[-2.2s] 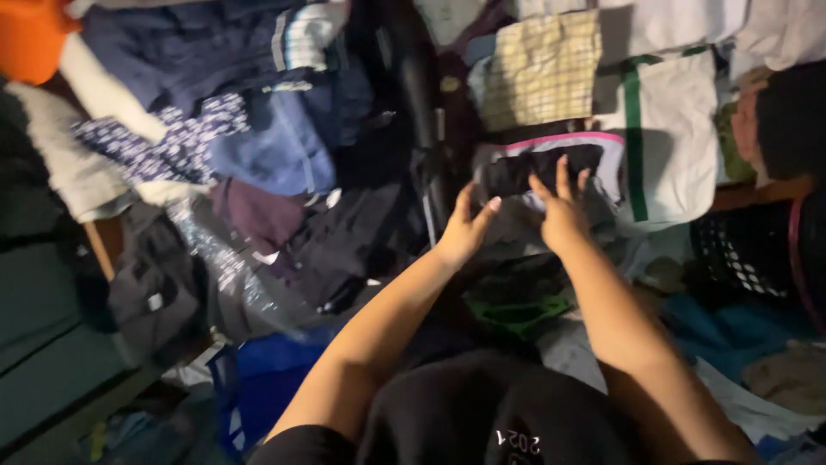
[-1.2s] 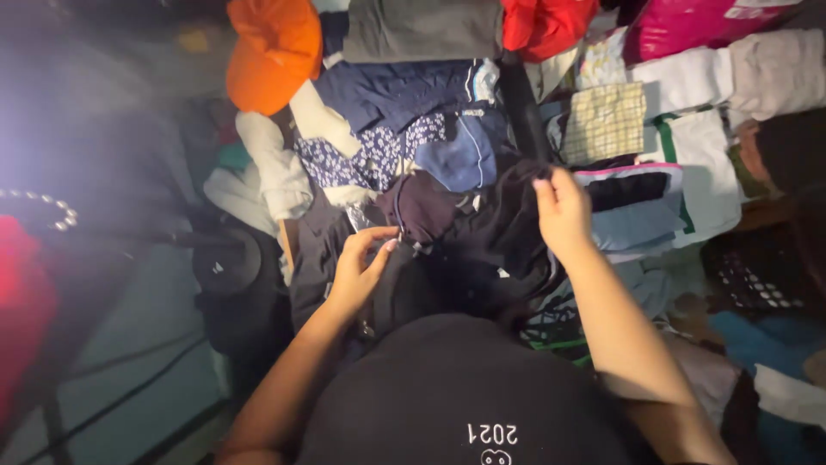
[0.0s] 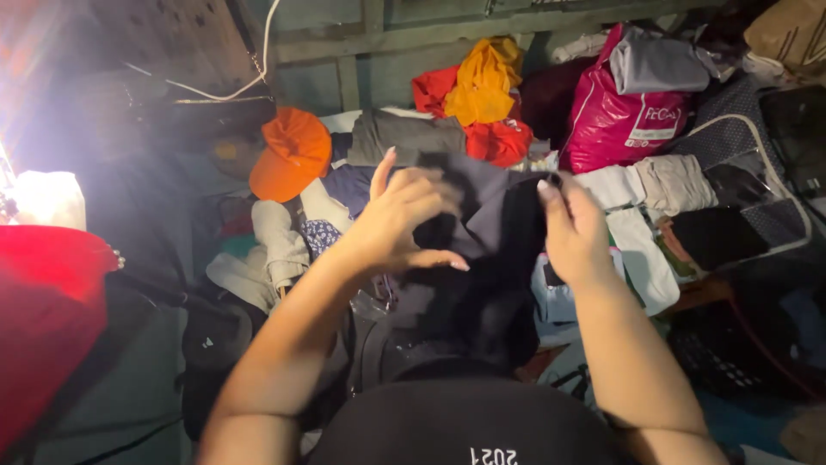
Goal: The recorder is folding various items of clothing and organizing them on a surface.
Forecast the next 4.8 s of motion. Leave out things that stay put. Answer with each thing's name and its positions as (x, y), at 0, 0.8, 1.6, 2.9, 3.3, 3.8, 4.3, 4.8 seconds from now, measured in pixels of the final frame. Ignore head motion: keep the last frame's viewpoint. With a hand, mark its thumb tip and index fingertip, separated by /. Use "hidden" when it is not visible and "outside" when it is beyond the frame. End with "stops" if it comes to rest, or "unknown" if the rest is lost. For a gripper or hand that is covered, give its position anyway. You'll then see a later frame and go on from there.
black shorts: (475, 252) (491, 201) (468, 257) (581, 189) (594, 181) (485, 234) (477, 239) (503, 242)
left hand: (460, 267)/(450, 217) (392, 138)/(393, 120) (481, 178)/(490, 171) (429, 224)/(421, 199) (453, 267)/(441, 227) (459, 235)/(468, 229) (444, 213)/(410, 206) (466, 223)/(473, 152)
right hand: (545, 189)/(534, 186) (570, 174)/(576, 161) (491, 196)/(480, 174) (713, 142)/(699, 106) (695, 141)/(681, 118) (534, 230)/(493, 210) (509, 206)/(520, 194) (609, 179)/(561, 153)

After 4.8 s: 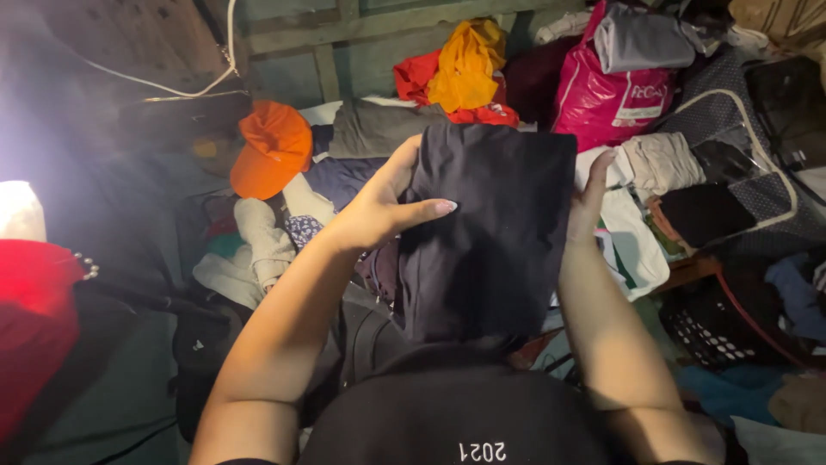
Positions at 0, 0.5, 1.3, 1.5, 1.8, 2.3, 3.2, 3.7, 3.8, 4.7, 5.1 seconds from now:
black shorts: (488, 226) (477, 268) (555, 298) (571, 271) (568, 252) (548, 249) (559, 259) stops
blue denim shorts: (416, 218) (416, 218) (416, 218) (416, 218) (416, 218) (416, 218) (416, 218) (408, 213) (406, 210) (342, 215) (336, 236)
left hand: (448, 209)/(452, 137) (445, 259)/(435, 231) (525, 304)/(519, 275) (542, 276)/(525, 250) (538, 263)/(541, 223) (538, 285)/(528, 239) (357, 286)/(347, 263) (333, 296)/(322, 271) (348, 285)/(325, 253) (257, 197)/(259, 194) (363, 302)/(349, 251)
right hand: (590, 156)/(542, 133) (523, 252)/(490, 249) (598, 303)/(579, 297) (604, 283)/(586, 281) (575, 274)/(617, 264) (548, 284)/(552, 246) (431, 250)/(452, 212) (418, 212)/(427, 210) (415, 211)/(417, 212) (432, 252)/(438, 242) (398, 268)/(401, 268)

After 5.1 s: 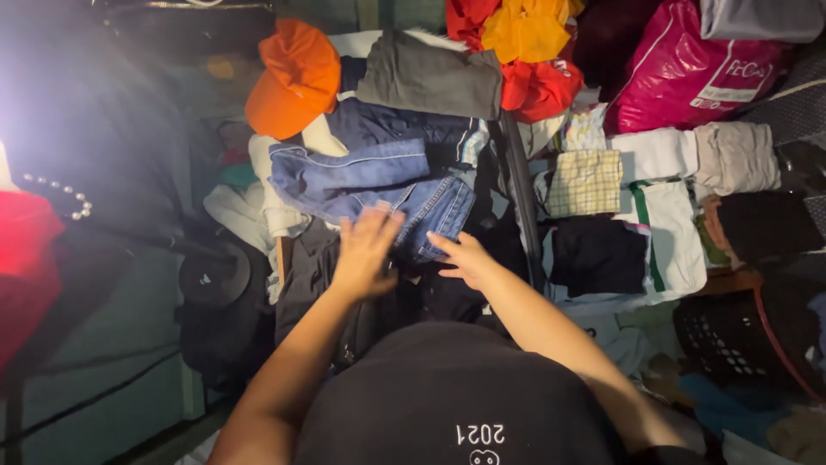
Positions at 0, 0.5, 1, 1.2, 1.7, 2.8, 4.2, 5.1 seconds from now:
blue denim shorts: (374, 191) (392, 174) (447, 226) (452, 234) (483, 221) (480, 267) (453, 262) (486, 226)
left hand: (392, 267)/(387, 214) (371, 199)/(372, 159) (413, 167)/(391, 109) (428, 212)/(415, 181) (352, 156)/(354, 149) (300, 197)/(291, 185) (331, 192)/(344, 192) (436, 162)/(367, 90)
right hand: (433, 237)/(435, 235) (503, 211)/(505, 180) (501, 194)/(484, 170) (482, 209)/(477, 177) (624, 181)/(617, 161) (648, 242)/(683, 207) (611, 185)/(599, 168) (576, 180)/(559, 145)

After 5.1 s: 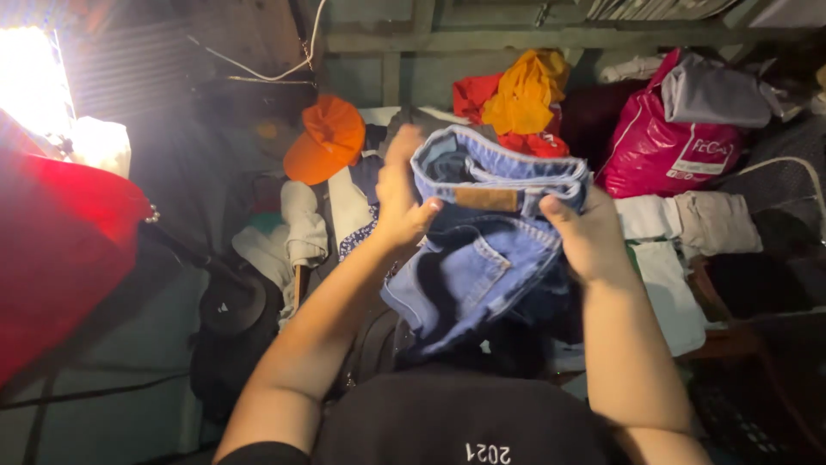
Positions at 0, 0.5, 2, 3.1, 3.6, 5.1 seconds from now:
blue denim shorts: (480, 239) (528, 157) (430, 292) (541, 295) (611, 302) (597, 302)
left hand: (442, 183)/(394, 131) (486, 167)/(443, 134) (399, 299)/(361, 289) (516, 296)/(508, 275) (591, 294)/(561, 277) (554, 310)/(572, 289)
right hand: (548, 200)/(536, 180) (556, 185)/(566, 153) (472, 319)/(491, 328) (579, 309)/(575, 305) (633, 315)/(647, 316) (588, 322)/(596, 291)

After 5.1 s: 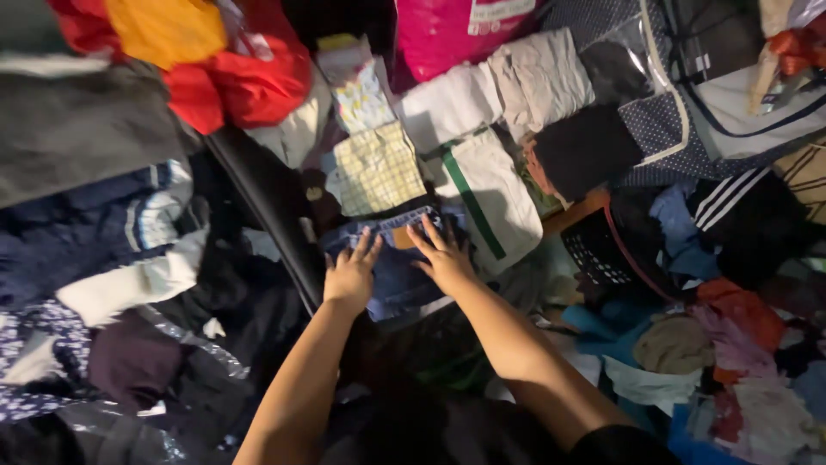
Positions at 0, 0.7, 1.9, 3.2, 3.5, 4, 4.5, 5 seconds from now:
blue denim shorts: (398, 262) (327, 353) stops
black shorts: (226, 362) (226, 362) (240, 358) outside outside outside outside outside
left hand: (366, 277)/(378, 237) (80, 448)/(58, 424) (134, 367)/(140, 345) outside outside outside outside unknown
right hand: (413, 263)/(406, 226) (281, 327)/(278, 290) (253, 359)/(245, 338) (145, 444)/(85, 450) outside outside outside outside

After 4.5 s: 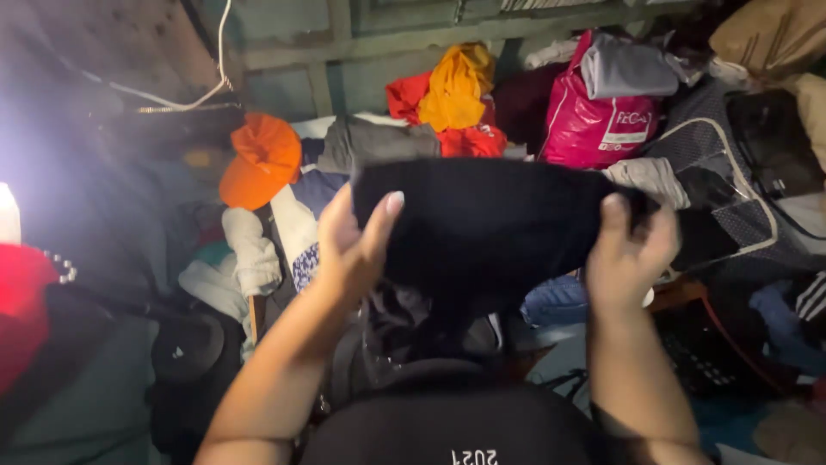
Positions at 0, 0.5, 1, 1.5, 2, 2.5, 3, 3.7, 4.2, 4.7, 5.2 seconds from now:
black shorts: (488, 232) (498, 131) (510, 159) (524, 184) (453, 268) (459, 204) (469, 257) (536, 281) (561, 271) (535, 267) (527, 267)
left hand: (398, 199)/(402, 177) (508, 123)/(506, 93) (436, 242)/(424, 201) (467, 268)/(474, 252) (427, 233)/(428, 231) (438, 235)/(424, 192) (428, 259)/(438, 183) (509, 273)/(504, 261) (528, 258)/(541, 238) (519, 295)/(523, 248) (443, 318)/(437, 287)
right hand: (615, 197)/(630, 185) (561, 105)/(535, 103) (564, 125)/(551, 95) (610, 119)/(559, 121) (475, 225)/(467, 212) (499, 189)/(505, 182) (549, 223)/(495, 211) (570, 284)/(551, 283) (571, 289)/(600, 277) (533, 308)/(538, 262) (530, 306)/(532, 260)

